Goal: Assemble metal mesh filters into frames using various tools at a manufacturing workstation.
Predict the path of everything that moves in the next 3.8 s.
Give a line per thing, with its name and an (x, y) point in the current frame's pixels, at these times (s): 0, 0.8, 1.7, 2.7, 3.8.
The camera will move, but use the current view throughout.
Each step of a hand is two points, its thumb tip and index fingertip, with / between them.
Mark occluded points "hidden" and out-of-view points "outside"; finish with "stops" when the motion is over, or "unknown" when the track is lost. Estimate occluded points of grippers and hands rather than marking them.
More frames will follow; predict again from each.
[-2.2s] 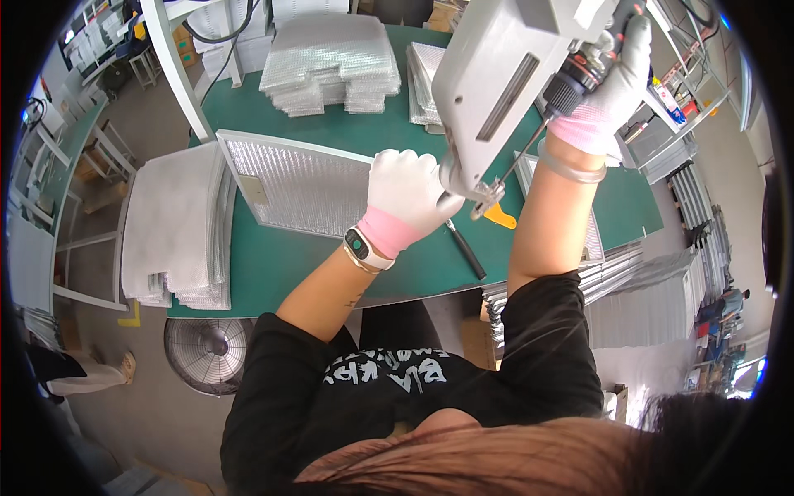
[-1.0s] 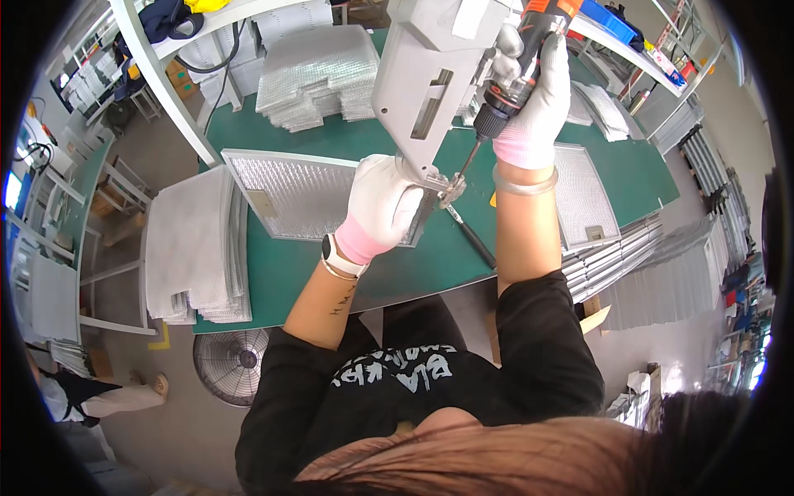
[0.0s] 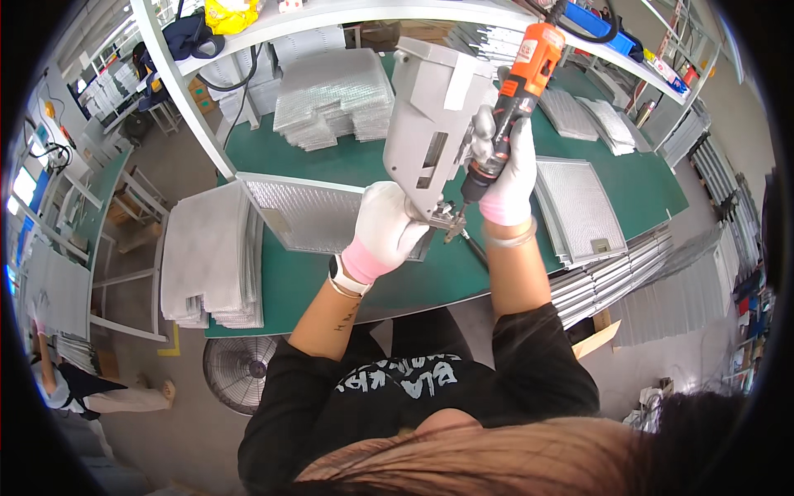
orange electric screwdriver with grey screw feeder: (475, 122) (491, 58) (404, 81) (409, 112) (421, 125)
framed metal mesh filter: (325, 217) (325, 216) (326, 208) hidden (356, 306)
left hand: (430, 222)/(434, 204) (460, 194)/(434, 199) (438, 197)/(436, 194) (444, 202)/(434, 203) (340, 333)/(332, 306)
right hand: (528, 117)/(502, 75) (588, 30)/(576, 16) (466, 50)/(424, 32) (470, 67)/(384, 57) (469, 68)/(445, 66)

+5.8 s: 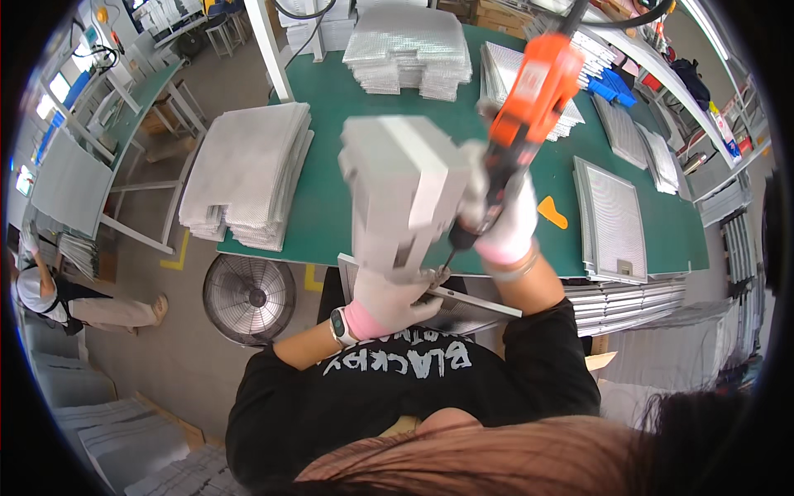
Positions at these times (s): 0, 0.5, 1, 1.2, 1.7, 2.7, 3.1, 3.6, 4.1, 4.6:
orange electric screwdriver with grey screw feeder: (462, 174) (534, 54) (603, 30) outside stops
framed metal mesh filter: (428, 308) (381, 234) (383, 185) (393, 220) (608, 199) (610, 215) stops
notched metal mesh sheet: (243, 167) (243, 167) (243, 167) (243, 167) (239, 163) (370, 195) (403, 206) stops
notched metal mesh sheet: (407, 37) (407, 37) (407, 37) (407, 37) (407, 37) (407, 37) (407, 37) (403, 13) (410, 27) (410, 23)
left hand: (438, 299)/(442, 276) (394, 172)/(374, 167) (389, 98)/(367, 97) (430, 160)/(412, 145) (260, 194)/(230, 172) (388, 260)/(369, 224) (383, 97)/(371, 84) (362, 50)/(342, 46) (355, 26)/(341, 23) (348, 74)/(333, 46)
right hand: (535, 167)/(484, 101) (596, 23)/(572, 7) (599, 22)/outside (499, 172)/(495, 110) (628, 262)/(637, 256) (500, 232)/(508, 209) (438, 155)/(441, 132) (425, 39)/(444, 34) (459, 28)/(471, 15) (464, 80)/(474, 57)

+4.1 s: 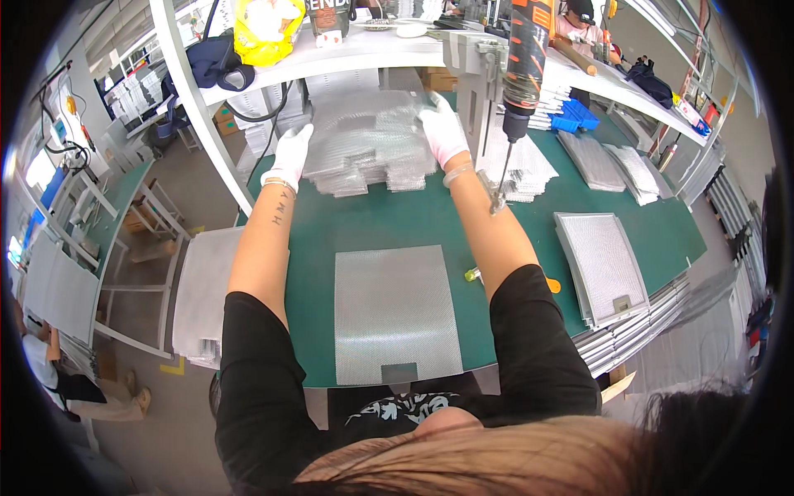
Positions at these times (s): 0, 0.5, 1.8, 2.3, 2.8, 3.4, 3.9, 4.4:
notched metal mesh sheet: (366, 134) (366, 147) (392, 314) (392, 298) stops
notched metal mesh sheet: (519, 161) (519, 161) (519, 161) (519, 161) (491, 148) (496, 147) (500, 156) (475, 137)
left hand: (310, 126)/(296, 122) (312, 191)/(290, 160) (358, 362)/(342, 339) (360, 355)/(351, 326) (361, 348)/(341, 311) (374, 357)/(357, 324) (383, 358)/(370, 326) (421, 298)/(419, 266)
right hand: (417, 111)/(426, 92) (432, 177)/(439, 148) (446, 354)/(449, 333) (473, 179)/(491, 175) (490, 159)/(517, 153) (506, 157)/(526, 147) (496, 170)/(524, 154) (509, 207)/(538, 184)

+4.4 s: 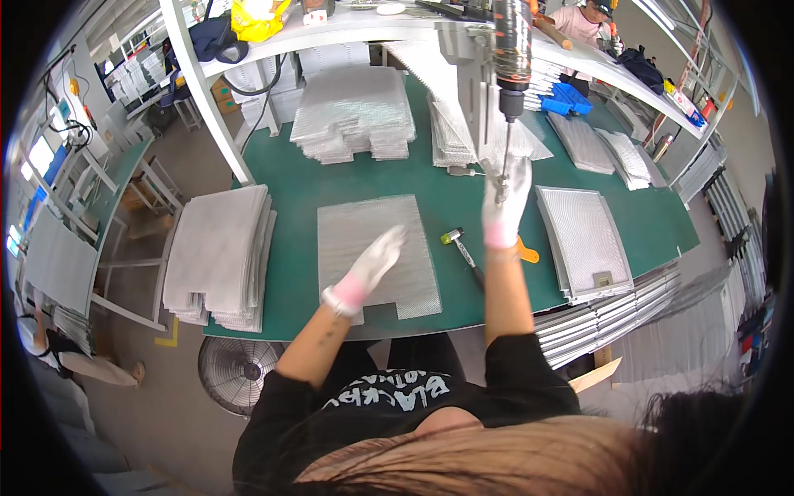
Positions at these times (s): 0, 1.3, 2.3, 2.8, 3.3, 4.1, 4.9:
notched metal mesh sheet: (462, 105) (383, 257) (409, 254) stops
open cardboard box: (558, 381) (558, 381) (574, 386) stops
bunch of olive plastic handles: hidden hidden hidden (578, 371) (575, 373) (579, 383) (512, 214)
left hand: (403, 253)/(405, 225) (354, 297)/(334, 267) (396, 266)/(397, 237) (498, 319)/(511, 290) (483, 318)/(499, 289) (495, 321)/(505, 293) (506, 210)/(510, 213)
right hand: (494, 175)/(527, 158) (431, 288)/(438, 268) (527, 415)/(530, 414) (555, 407)/(560, 405) (564, 368)/(574, 387) (572, 381)/(578, 389) (490, 215)/(509, 220)

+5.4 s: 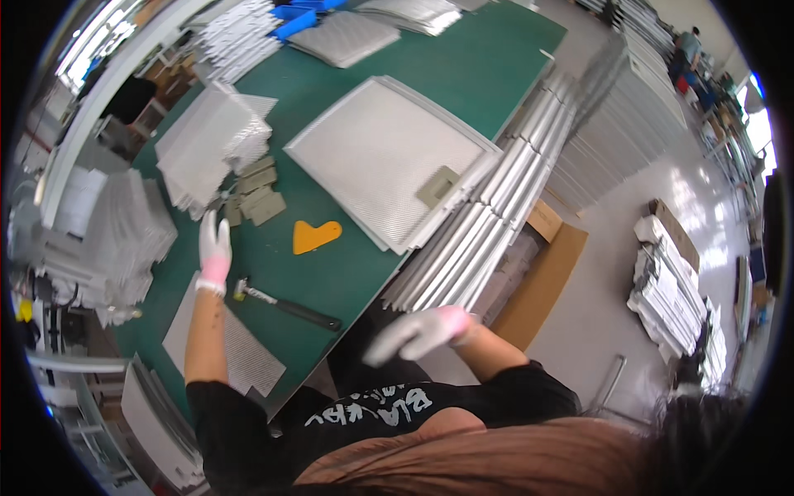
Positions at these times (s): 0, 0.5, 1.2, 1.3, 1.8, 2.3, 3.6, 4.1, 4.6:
bunch of olive plastic handles: hidden hidden hidden hidden hidden hidden hidden (513, 254) (488, 293)
left hand: (223, 224)/(213, 212) (349, 336)/(339, 295) unknown
right hand: (410, 361)/(376, 356) (482, 271)/(493, 274) (477, 257)/(477, 253) (476, 260)/(475, 257) (490, 245)/(490, 245) (505, 230)/(517, 214) (481, 239)/(482, 224) (498, 266)/(518, 244) (482, 339)/(501, 260)

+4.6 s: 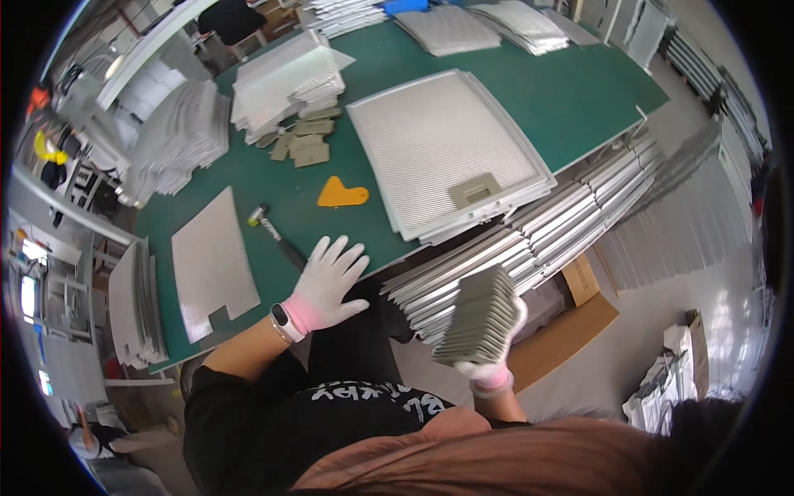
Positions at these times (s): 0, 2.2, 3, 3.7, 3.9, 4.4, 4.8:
bunch of olive plastic handles: (478, 317) (286, 172) stops
bunch of olive plastic handles: hidden hidden hidden hidden (583, 300) (395, 296) (346, 209)
left hand: (364, 306)/(366, 259) (320, 294)/(325, 262) (294, 303)/(302, 272) (304, 305)/(312, 270) (324, 292)/(333, 261) (345, 308)/(336, 268) (261, 300)/(248, 264)
right hand: (452, 364)/(512, 292) (547, 294)/(562, 284) (563, 303)/(582, 288) (571, 297)/(585, 294) (577, 300)/(584, 299) (404, 297)/(398, 278) (351, 245)/(354, 237)

